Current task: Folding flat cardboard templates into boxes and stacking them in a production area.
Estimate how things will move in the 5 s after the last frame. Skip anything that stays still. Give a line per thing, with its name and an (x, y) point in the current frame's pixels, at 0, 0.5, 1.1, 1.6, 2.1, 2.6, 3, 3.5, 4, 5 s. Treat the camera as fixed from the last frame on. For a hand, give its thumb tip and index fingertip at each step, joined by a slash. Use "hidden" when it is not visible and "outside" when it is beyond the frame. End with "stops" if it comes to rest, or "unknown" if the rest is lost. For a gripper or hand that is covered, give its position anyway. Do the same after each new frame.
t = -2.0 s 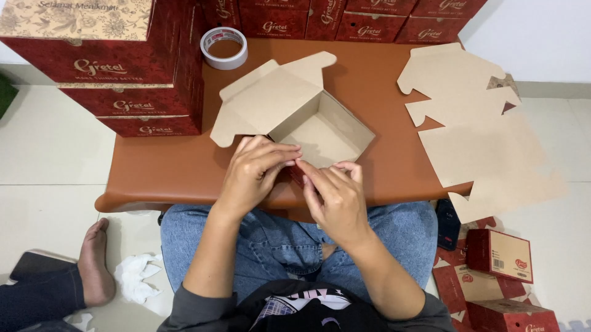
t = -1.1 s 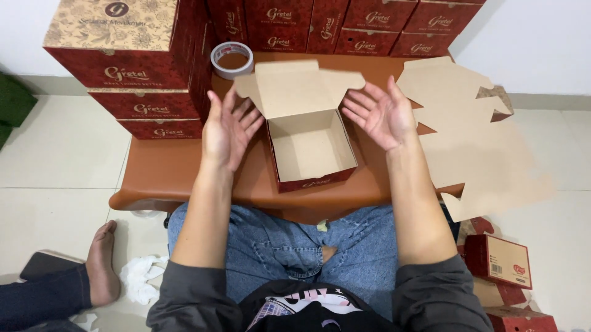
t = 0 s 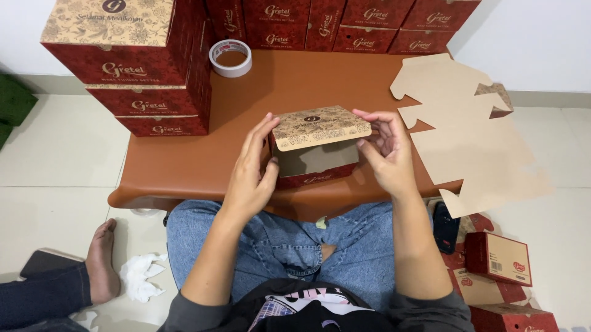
red cardboard box with floral tan lid: (316, 146) (319, 144) (322, 139) (317, 141) (314, 138) (314, 137) (314, 137) (311, 129) (308, 119) outside
left hand: (273, 161)/(277, 120) (292, 156)/(289, 122) (300, 161)/(302, 132) (292, 167)/(292, 136) (293, 161)/(297, 144) (293, 164)/(296, 154) (293, 165)/(297, 157) (292, 162)/(267, 132) (282, 159)/(260, 124) outside
right hand: (355, 140)/(365, 117) (366, 142)/(362, 114) (366, 146)/(367, 127) (360, 149)/(360, 131) (351, 157)/(350, 147) (351, 158)/(346, 147) (349, 162)/(345, 146) (342, 161)/(345, 140) (340, 162)/(365, 135) outside

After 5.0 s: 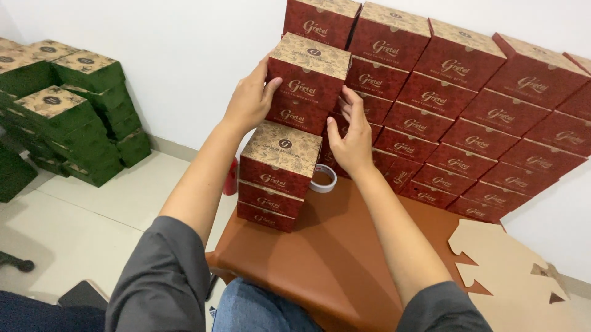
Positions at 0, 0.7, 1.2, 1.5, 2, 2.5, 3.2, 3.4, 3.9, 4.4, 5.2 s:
red cardboard box with floral tan lid: (308, 71) (311, 92) stops
flat die-cut cardboard box template: (513, 281) (513, 281) (513, 281) (513, 281) (513, 281) (513, 281) (454, 270) (422, 251) (393, 245) (402, 248) (398, 268)
left hand: (277, 79)/(273, 53) (314, 148)/(319, 116) (373, 265)/(367, 239) (372, 262)/(365, 237) (370, 262)/(362, 237) (369, 265)/(363, 240) (369, 262)/(371, 239) (375, 327)/(374, 275) (354, 270)/(355, 266) (352, 270)/(356, 261) (334, 293)/(337, 292)
right hand: (331, 121)/(344, 89) (355, 194)/(374, 157) (378, 267)/(392, 250) (378, 267)/(389, 249) (375, 266)/(387, 248) (390, 308)/(396, 275) outside/(424, 323) (393, 312)/(384, 293) (397, 290)/(404, 269) (333, 310)/(357, 276) outside

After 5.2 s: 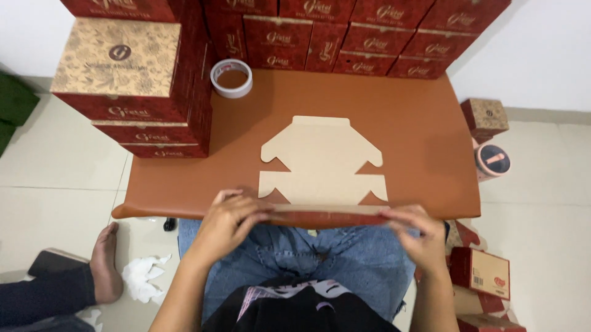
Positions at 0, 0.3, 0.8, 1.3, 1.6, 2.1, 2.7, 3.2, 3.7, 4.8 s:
flat die-cut cardboard box template: (322, 175) (322, 172) (323, 172) (321, 175) (328, 169) (322, 190) (316, 169) stops
left hand: (266, 215)/(271, 211) (269, 177)/(260, 178) (273, 178)/(273, 160) (282, 184)/(276, 137) (285, 170)/(283, 132) (268, 212)/(282, 196) (277, 167)/(264, 147) (277, 168)/(262, 143) (312, 175)/(295, 145) (298, 180)/(298, 160)
right hand: (387, 226)/(386, 213) (364, 183)/(394, 149) (291, 192)/(305, 158) (352, 185)/(372, 145) (368, 171)/(375, 147) (381, 214)/(368, 197) (312, 187)/(330, 158) (322, 187)/(329, 159) (325, 183)/(329, 157) (351, 168)/(371, 146)

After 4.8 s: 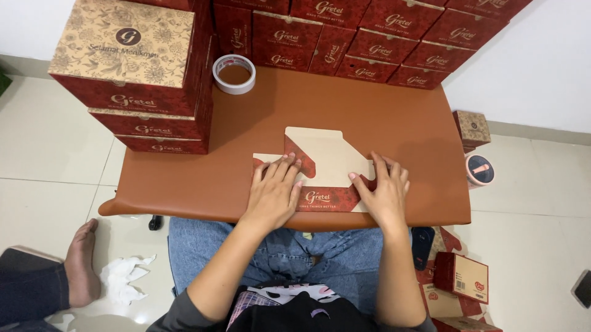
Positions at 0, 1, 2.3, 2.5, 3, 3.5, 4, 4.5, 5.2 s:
flat die-cut cardboard box template: (316, 173) (313, 173) (316, 174) (315, 166) (337, 164) (339, 168) (339, 163) (344, 166) (345, 162)
left hand: (300, 184)/(300, 164) (294, 177)/(299, 163) (285, 137)/(286, 133) (271, 128)/(271, 127) (257, 170)/(254, 167) (265, 148)/(260, 147) (284, 138)/(273, 113) (307, 159)/(291, 132) (339, 189)/(326, 154)
right hand: (351, 175)/(371, 155) (337, 162)/(330, 146) (301, 210)/(295, 182) (317, 225)/(316, 198) (382, 179)/(381, 170) (307, 201)/(298, 193) (303, 199)/(306, 182) (303, 202)/(318, 163) (351, 182)/(355, 159)

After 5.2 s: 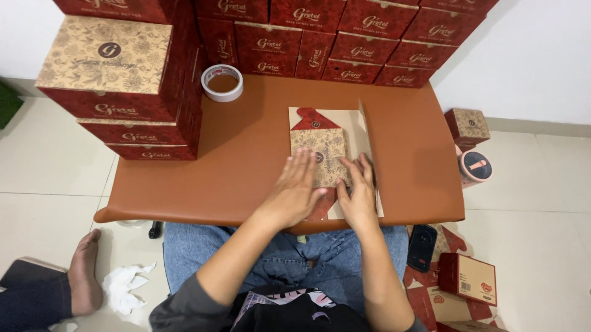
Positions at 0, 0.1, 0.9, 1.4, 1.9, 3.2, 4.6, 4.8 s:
flat die-cut cardboard box template: (331, 161) (331, 162) (333, 164) (314, 162) (304, 164) (304, 156) stops
left hand: (325, 188)/(313, 154) (310, 193)/(300, 161) (335, 220)/(308, 162) (249, 189)/(228, 165) (257, 199)/(236, 189) (314, 181)/(320, 168) (284, 173)/(280, 156) (283, 172)/(278, 157)
right hand: (338, 182)/(341, 159) (338, 181)/(336, 162) (332, 177)/(333, 161) (367, 200)/(368, 179) (382, 205)/(378, 192) (353, 194)/(366, 176) (286, 214)/(289, 183) (274, 219)/(277, 193)

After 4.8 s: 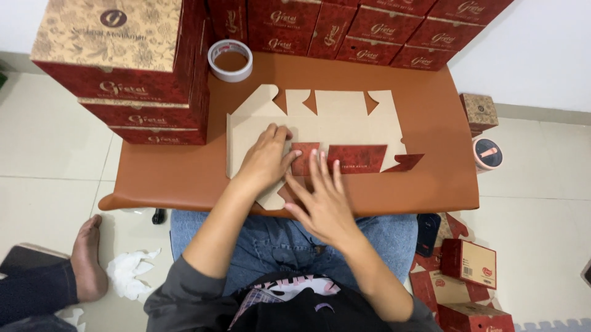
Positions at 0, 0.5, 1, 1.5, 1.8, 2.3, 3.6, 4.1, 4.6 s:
flat die-cut cardboard box template: (319, 140) (331, 138) (328, 134) (323, 130) (316, 134) (315, 133) (308, 133) (298, 126) (302, 126)
left hand: (293, 155)/(288, 139) (299, 157)/(306, 127) (301, 158)/(284, 126) (343, 202)/(329, 162) (325, 203)/(321, 167) (328, 204)/(322, 166) (328, 205)/(321, 165) (324, 209)/(326, 163) (325, 202)/(319, 156)
right hand: (285, 204)/(287, 177) (410, 193)/(413, 195) (332, 212)/(339, 212) (389, 185)/(408, 179) (363, 211)/(355, 197) (359, 188)/(380, 161) (374, 159)/(375, 133) (333, 174)/(330, 144) (358, 113)/(358, 98)

